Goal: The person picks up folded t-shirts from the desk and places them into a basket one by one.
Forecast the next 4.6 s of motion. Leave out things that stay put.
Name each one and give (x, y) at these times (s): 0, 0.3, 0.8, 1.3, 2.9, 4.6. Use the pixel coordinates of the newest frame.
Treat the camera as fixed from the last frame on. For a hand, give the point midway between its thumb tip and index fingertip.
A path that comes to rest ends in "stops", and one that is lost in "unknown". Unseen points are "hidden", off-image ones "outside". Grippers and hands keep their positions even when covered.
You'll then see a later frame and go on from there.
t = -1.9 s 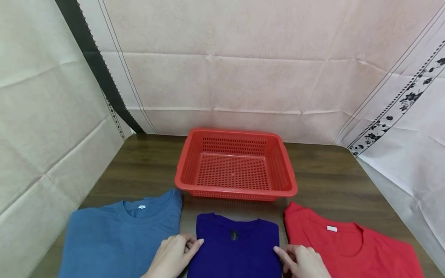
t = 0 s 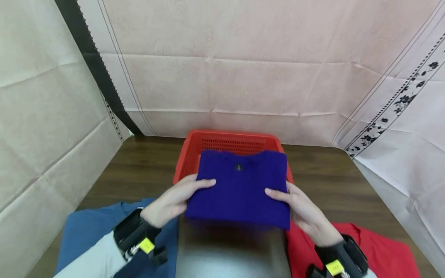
folded dark purple t-shirt: (239, 188) (238, 165) (236, 167) (234, 172) stops
folded steel blue t-shirt: (111, 239) (111, 239) (111, 239) (111, 239) (113, 249) (141, 209)
left hand: (215, 180) (216, 160) (213, 161) (217, 180) unknown
right hand: (262, 187) (260, 162) (260, 160) (248, 183) (160, 235) (183, 189)

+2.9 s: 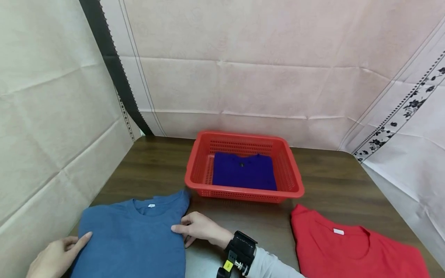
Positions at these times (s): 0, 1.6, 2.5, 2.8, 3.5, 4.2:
folded steel blue t-shirt: (132, 239) (160, 201) (238, 168) (242, 164) (243, 170) (241, 169)
right hand: (172, 231) (196, 186) (263, 161) (268, 160) (265, 165) (261, 177)

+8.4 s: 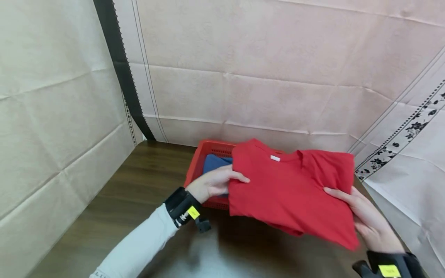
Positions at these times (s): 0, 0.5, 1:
folded red t-shirt: (292, 192) (250, 177) (245, 180)
left hand: (250, 175) (219, 164) (213, 164)

